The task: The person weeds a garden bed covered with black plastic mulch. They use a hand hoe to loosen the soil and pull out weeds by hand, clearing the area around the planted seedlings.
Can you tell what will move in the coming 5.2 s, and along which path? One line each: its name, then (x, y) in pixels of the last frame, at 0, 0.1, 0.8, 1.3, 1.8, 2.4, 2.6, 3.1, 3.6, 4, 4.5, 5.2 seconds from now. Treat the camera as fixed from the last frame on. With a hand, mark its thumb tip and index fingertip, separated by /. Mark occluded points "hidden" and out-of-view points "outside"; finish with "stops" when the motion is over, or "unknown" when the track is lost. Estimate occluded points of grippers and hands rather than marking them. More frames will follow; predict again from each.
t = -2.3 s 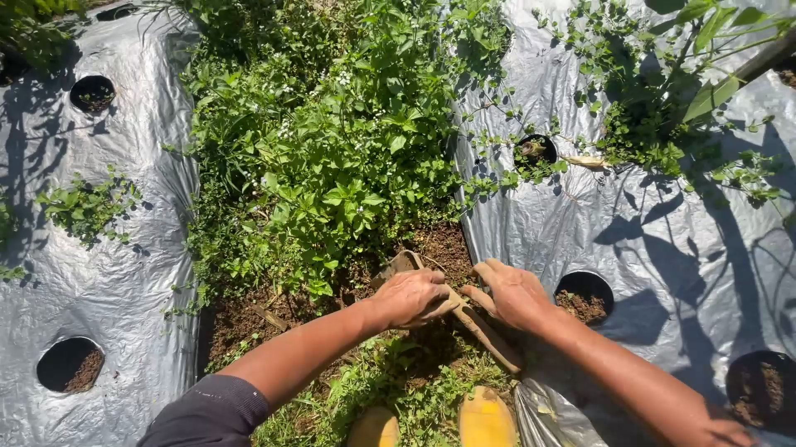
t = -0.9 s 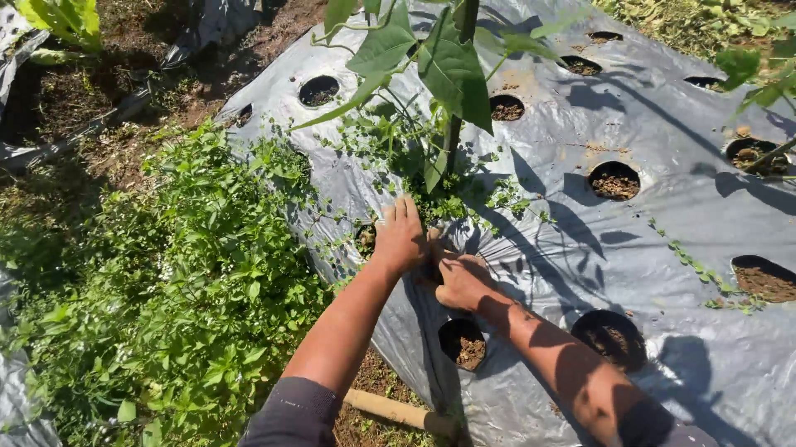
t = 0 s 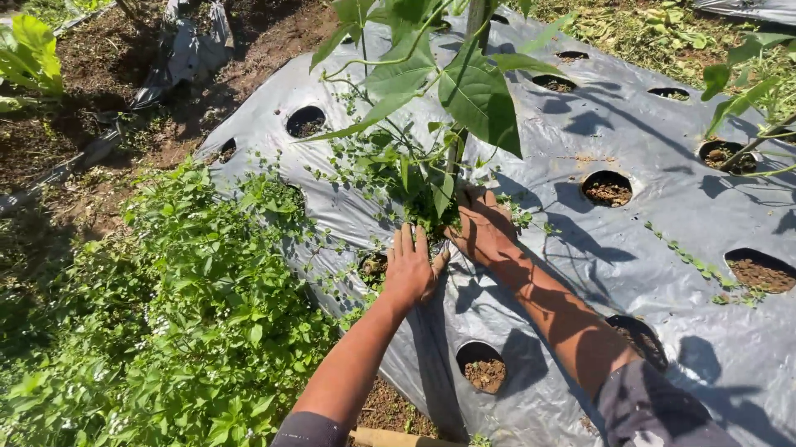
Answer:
large clump of small-leaved trailing weeds: (429, 205) (429, 205) (428, 204) (430, 213) (434, 217) (431, 215) (438, 214) (424, 221) (422, 223) (422, 220) (425, 220) (410, 215)
left hand: (447, 255)/(420, 231) (447, 254)/(420, 232) (444, 256)/(420, 228) (438, 261)/(422, 231) (440, 268)/(421, 241) (438, 277)/(427, 246) (437, 276)/(428, 249) (413, 269)/(419, 257) (411, 268)/(420, 271) (414, 271)/(429, 266) (421, 268)/(424, 260) (424, 267)/(430, 255)
right hand: (438, 220)/(459, 193) (437, 220)/(456, 194) (435, 227)/(448, 195) (436, 231)/(448, 229) (445, 219)/(452, 201) (449, 228)/(448, 214) (454, 212)/(453, 199) (430, 247)/(435, 222) (428, 243)/(439, 230) (433, 231)/(434, 223) (439, 220)/(451, 210) (420, 229)/(435, 220)

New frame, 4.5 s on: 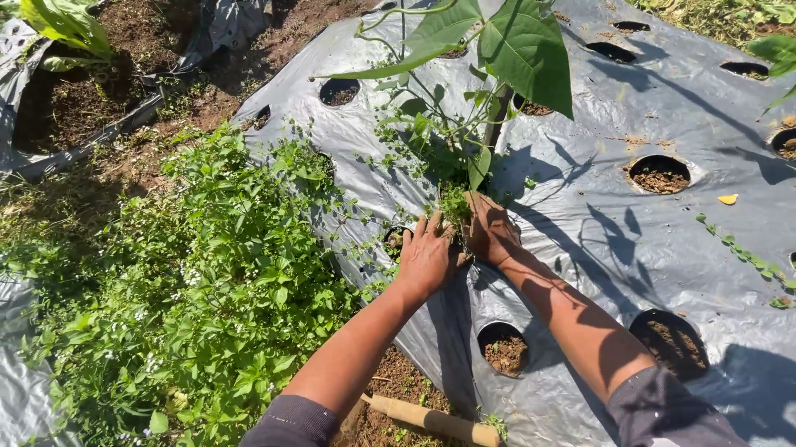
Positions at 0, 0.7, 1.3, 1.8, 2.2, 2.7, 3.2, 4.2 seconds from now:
large clump of small-leaved trailing weeds: (454, 200) (439, 195) (453, 188) (449, 199) (471, 191) (460, 215) (446, 268) (467, 363)
left hand: (447, 248)/(450, 241) (449, 248)/(456, 236) (447, 245)/(455, 225) (441, 250)/(452, 234) (450, 252)/(455, 227) (451, 252)/(451, 242) (420, 276)/(426, 269) (426, 373)/(423, 366)
right hand: (469, 201)/(482, 191) (449, 209)/(464, 201) (462, 198)/(474, 190) (458, 225)/(473, 215) (457, 204)/(474, 188) (471, 244)/(479, 239) (449, 303)/(464, 304) (468, 221)/(461, 205)

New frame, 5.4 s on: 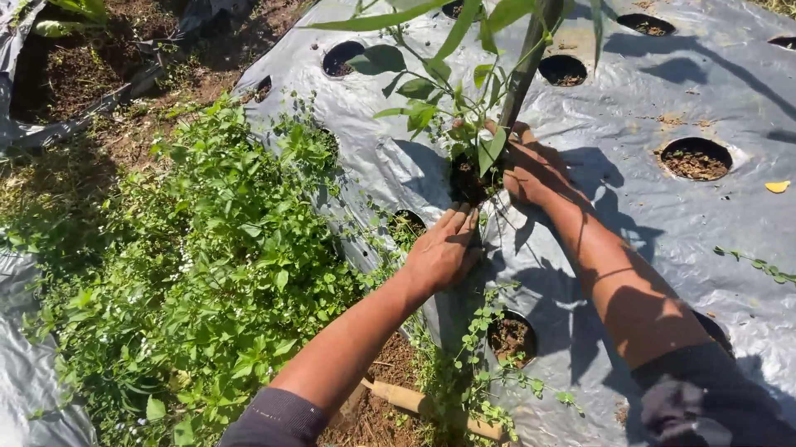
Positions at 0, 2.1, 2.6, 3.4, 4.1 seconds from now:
left hand: (478, 256)/(476, 215) (481, 253)/(478, 212) (470, 262)/(467, 219) (474, 248)/(470, 201) (479, 251)/(466, 202)
right hand: (500, 171)/(506, 155) (472, 181)/(477, 183) (474, 195)/(483, 188) (461, 171)/(480, 158) (465, 177)/(472, 175)

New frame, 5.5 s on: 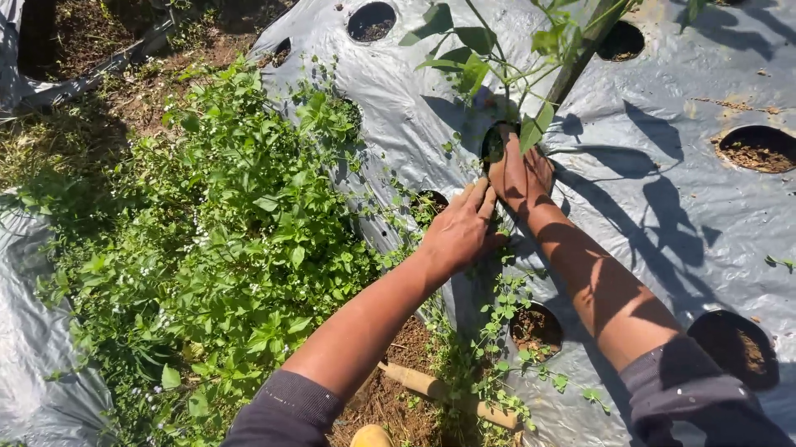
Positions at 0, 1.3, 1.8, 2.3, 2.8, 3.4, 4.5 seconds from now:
small sprig of trailing weeds: (412, 221) (412, 221) (412, 221) (412, 221) (415, 231) (417, 224) (424, 261)
left hand: (499, 234)/(495, 190) (446, 285)/(453, 273) (414, 271)/(409, 263) (406, 248)/(404, 226) (421, 246)/(409, 232) (416, 245)/(408, 224) (402, 251)/(417, 247)
right hand: (496, 163)/(516, 134) (474, 261)/(476, 248) (440, 246)/(439, 231) (441, 216)/(446, 225) (433, 236)/(428, 227) (438, 200)/(438, 201) (437, 271)/(441, 258)

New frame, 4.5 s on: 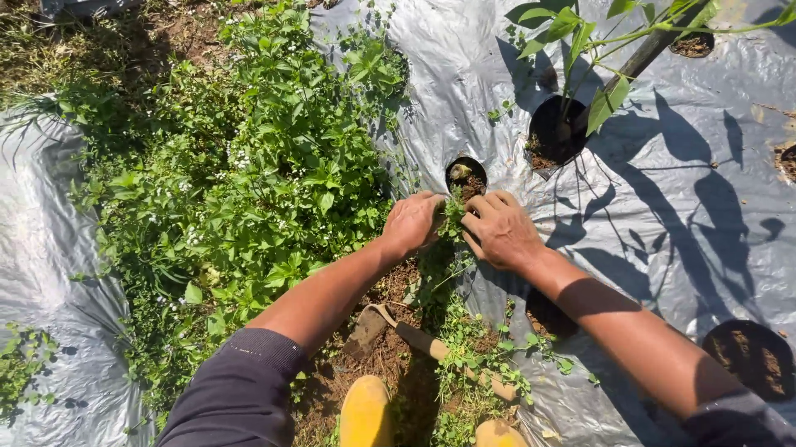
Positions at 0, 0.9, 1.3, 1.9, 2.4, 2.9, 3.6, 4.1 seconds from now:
small sprig of trailing weeds: (454, 221) (398, 278) (362, 335) hidden hidden hidden hidden hidden
left hand: (430, 210)/(444, 209) (380, 299)/(374, 285) (332, 339)/(337, 347) (356, 332)/(360, 334) (370, 278)/(374, 266) (363, 282)/(360, 269) (365, 292)/(361, 282) (360, 286)/(361, 280)
right hand: (462, 235)/(468, 223) (414, 292)/(414, 282) (374, 316)/(374, 308) (401, 284)/(408, 277) (403, 253)/(408, 253) (394, 310)/(405, 309) (383, 256)/(385, 255) (399, 316)/(409, 318)

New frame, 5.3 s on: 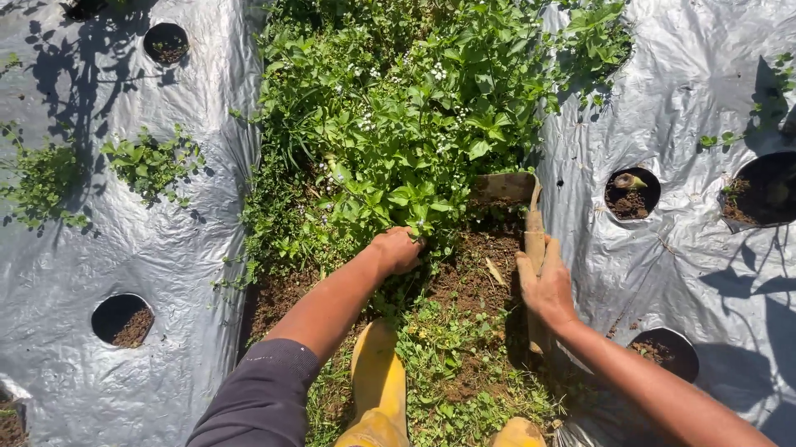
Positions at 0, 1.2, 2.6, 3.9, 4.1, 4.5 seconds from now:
hand hoe with wooden handle: (535, 236) (531, 218) (517, 258) (511, 253) (521, 245) (509, 248)
left hand: (417, 264)/(411, 251) (438, 258)/(434, 248) (445, 292)/(448, 280) (438, 295)/(446, 287) (429, 302)/(437, 295) (431, 277)/(433, 285)
right hand: (519, 257)/(532, 243) (517, 245)/(530, 224) (508, 288)/(525, 267) (497, 285)/(515, 267) (503, 275)/(520, 261) (496, 281)/(511, 266)

